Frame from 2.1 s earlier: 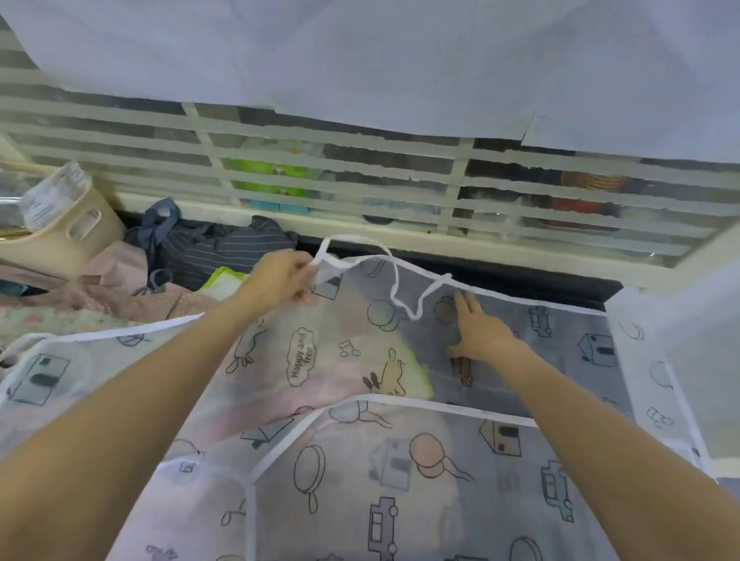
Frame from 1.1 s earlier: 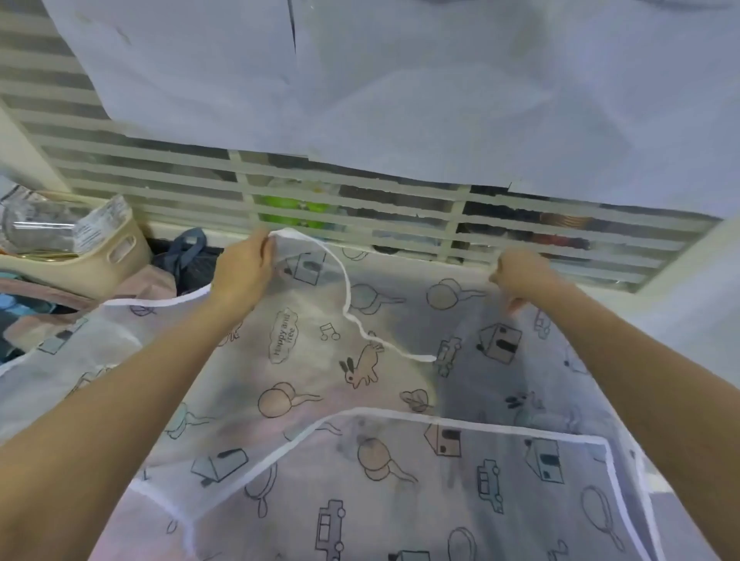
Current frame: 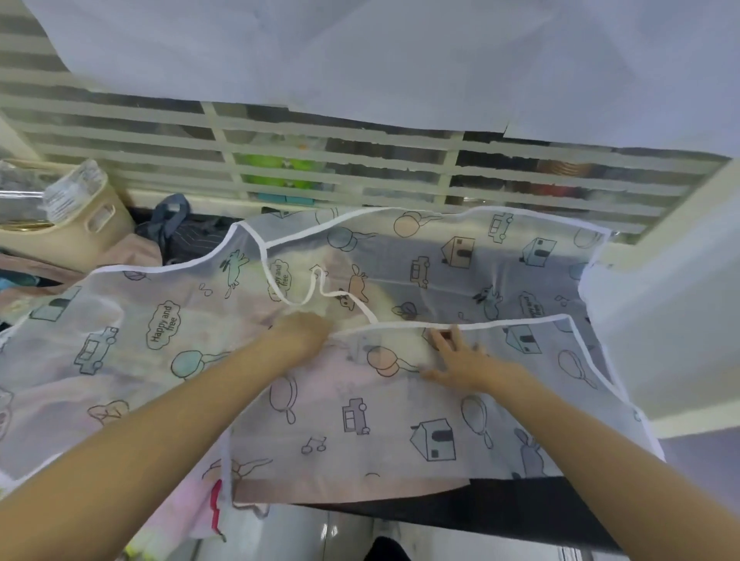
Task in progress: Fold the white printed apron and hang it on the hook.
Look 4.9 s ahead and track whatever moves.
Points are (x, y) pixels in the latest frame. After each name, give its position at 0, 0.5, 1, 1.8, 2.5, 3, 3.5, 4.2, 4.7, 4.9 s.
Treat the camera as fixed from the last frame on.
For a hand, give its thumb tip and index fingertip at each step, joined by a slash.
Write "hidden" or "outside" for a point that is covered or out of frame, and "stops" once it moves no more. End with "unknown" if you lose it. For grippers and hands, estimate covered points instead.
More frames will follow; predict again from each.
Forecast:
white printed apron: (324, 353) (346, 351) (333, 355) (347, 376) (352, 375) (361, 370) (332, 366) (354, 371) (345, 386) (327, 375)
left hand: (311, 333)/(314, 334) (332, 346)/(342, 327) (389, 454)/(374, 385) (378, 532)/(376, 428) (385, 485)/(399, 413) (473, 489)/(467, 407) (423, 462)/(409, 381) (517, 490)/(505, 414) (255, 454)/(281, 414) (191, 475)/(236, 404)
right hand: (419, 373)/(429, 330) (440, 420)/(458, 376) (420, 436)/(441, 393) (526, 527)/(491, 431) (473, 461)/(477, 409) (523, 465)/(536, 420) (529, 453)/(546, 412) (549, 452)/(573, 418) (333, 429)/(333, 447) (299, 419)/(295, 433)

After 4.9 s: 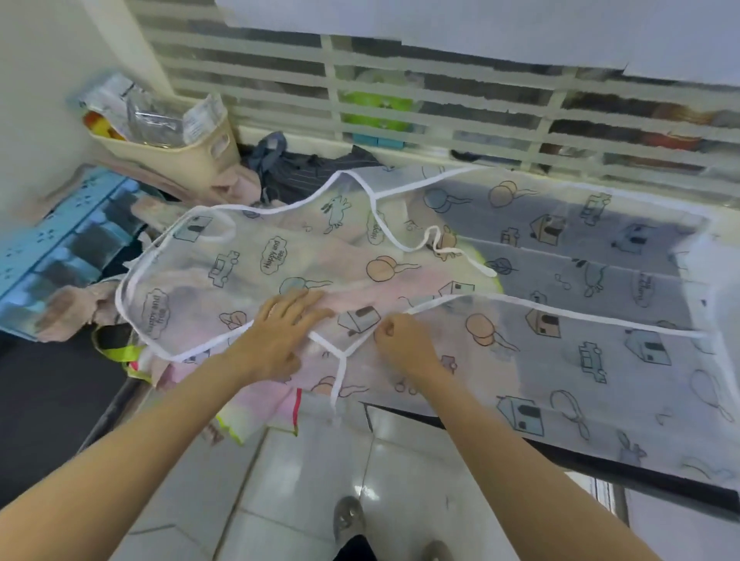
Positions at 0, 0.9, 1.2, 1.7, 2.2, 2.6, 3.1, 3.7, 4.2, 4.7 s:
white printed apron: (410, 295) (394, 293) (397, 293) (395, 287) (397, 297) (398, 300) (412, 284) (405, 290) (408, 309) (414, 293)
left hand: (288, 361)/(330, 308) (358, 267)/(352, 262) (346, 285)/(341, 285) (355, 271)/(358, 258) (353, 339)/(371, 301) (410, 218)/(409, 224) (413, 211)/(430, 180) (415, 232)/(423, 231) (435, 226)/(418, 228) (392, 184)/(365, 184)
right hand: (382, 330)/(378, 340) (447, 254)/(456, 250) (559, 271)/(565, 249) (395, 304)/(386, 283) (450, 317)/(461, 291) (542, 314)/(531, 296) (596, 322)/(600, 321) (581, 236)/(559, 205) (524, 295)/(537, 302) (521, 235)/(519, 241)

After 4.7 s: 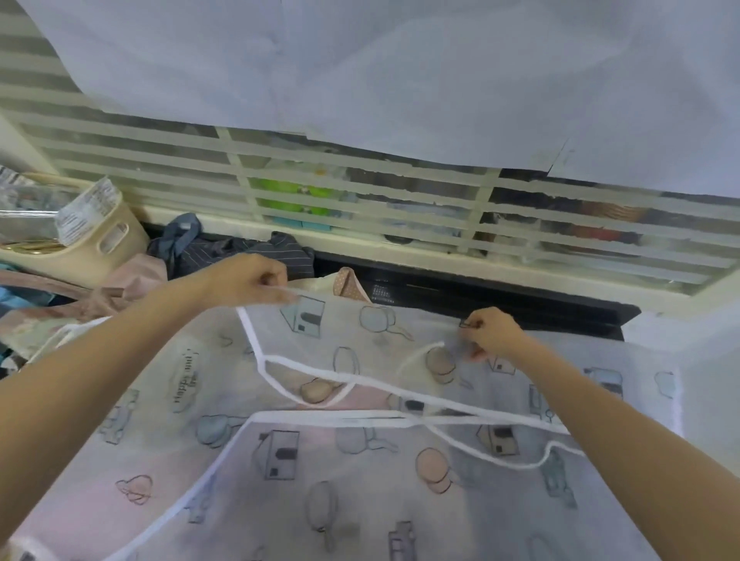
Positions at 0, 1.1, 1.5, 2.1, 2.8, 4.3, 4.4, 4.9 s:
white printed apron: (341, 422) (337, 391) (351, 398) (350, 414) (341, 432) (343, 402) (343, 400) (338, 409)
left hand: (306, 299)/(275, 298) (227, 256)/(238, 243) (263, 291)/(297, 259) (265, 353)/(312, 323) (301, 296)/(313, 284) (387, 334)/(384, 288) (378, 347)/(372, 300) (380, 344)/(368, 302)
right hand: (462, 330)/(461, 335) (355, 302)/(363, 308) (379, 441)/(407, 446) (423, 371)/(422, 357) (418, 312)/(417, 298) (425, 337)/(436, 304) (428, 350)/(442, 318) (428, 364)/(447, 333)

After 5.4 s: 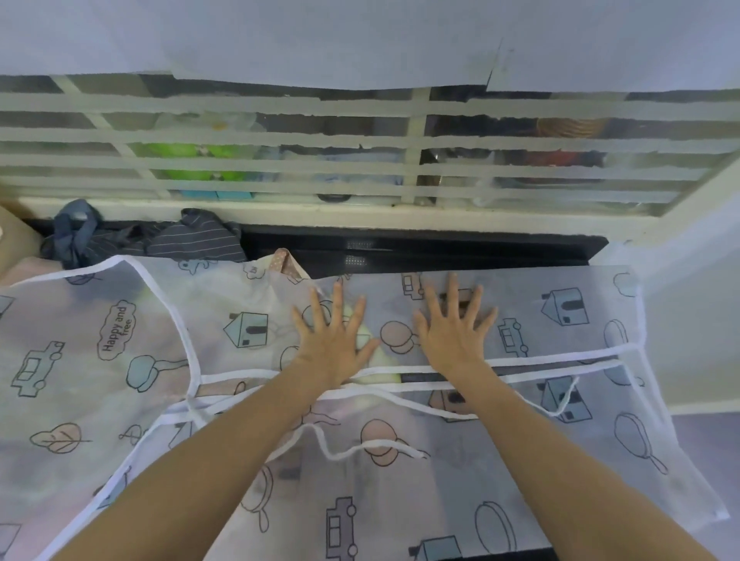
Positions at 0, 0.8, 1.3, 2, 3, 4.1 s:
white printed apron: (295, 411) (288, 401) (305, 359) (320, 399) (314, 409) (266, 425)
left hand: (377, 334)/(360, 291) (311, 280)/(313, 254) (233, 222)/(237, 221) (162, 414)/(184, 411) (102, 405)/(101, 382) outside
right hand: (418, 309)/(430, 278) (454, 290)/(440, 276) (488, 257)/(487, 252) (515, 393)/(493, 369) (292, 455)/(288, 435) (216, 430)/(186, 374)

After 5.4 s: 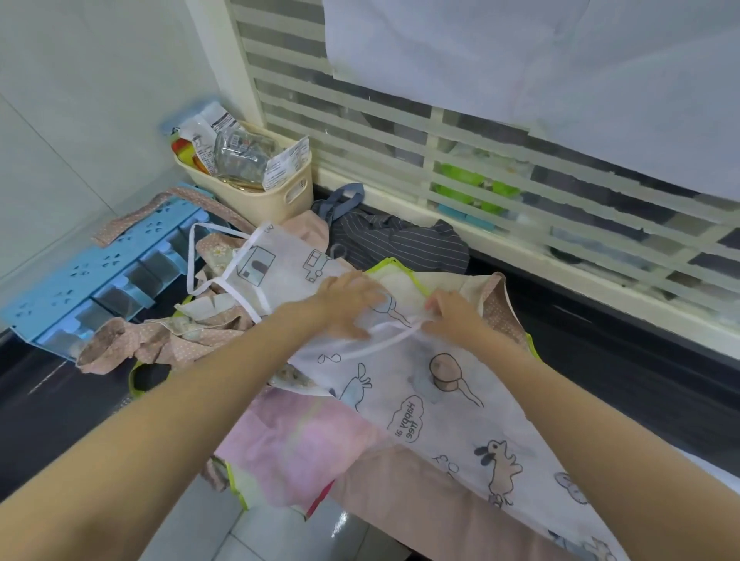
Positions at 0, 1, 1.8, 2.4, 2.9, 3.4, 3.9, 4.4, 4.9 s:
white printed apron: (457, 411) (436, 313) (455, 330) (479, 343) (476, 333) (476, 333) (470, 335) (462, 325) (461, 319)
left hand: (373, 332)/(388, 296) (434, 347)/(463, 321) (585, 476)/(606, 464) (601, 462)/(595, 455) (586, 438)/(583, 423) (582, 448)/(582, 443) (602, 508)/(598, 466) (586, 482)/(587, 454) (558, 493)/(593, 505)
right hand: (423, 322)/(427, 305) (485, 326)/(503, 290) (668, 552)/(659, 517) outside (697, 504)/(739, 539) (721, 525)/outside outside/(736, 519) outside/(699, 542) outside

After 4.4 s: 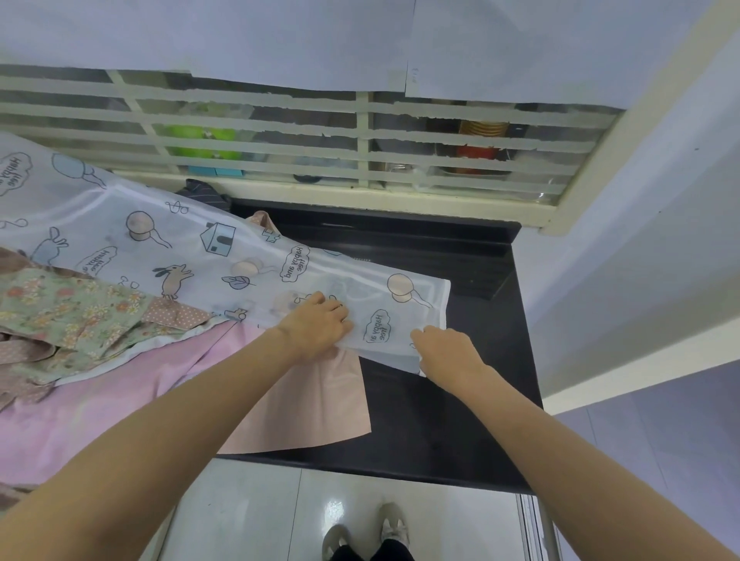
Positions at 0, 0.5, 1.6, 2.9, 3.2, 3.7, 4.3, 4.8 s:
white printed apron: (185, 252) (180, 247) (204, 262) (223, 271) (215, 274) (221, 278) (227, 280) (230, 286)
left hand: (342, 339)/(344, 320) (330, 358)/(352, 354) (366, 360)/(352, 319) (319, 375)/(299, 355) (311, 403)/(291, 366) (353, 426)/(348, 404) (345, 396)/(326, 405) (327, 407)/(300, 391)
right hand: (431, 349)/(421, 343) (435, 373)/(425, 364) (381, 350)/(358, 337) (401, 323)/(391, 323) (421, 356)/(398, 333) (414, 351)/(383, 329) (411, 358)/(404, 339) (398, 371)/(391, 346)

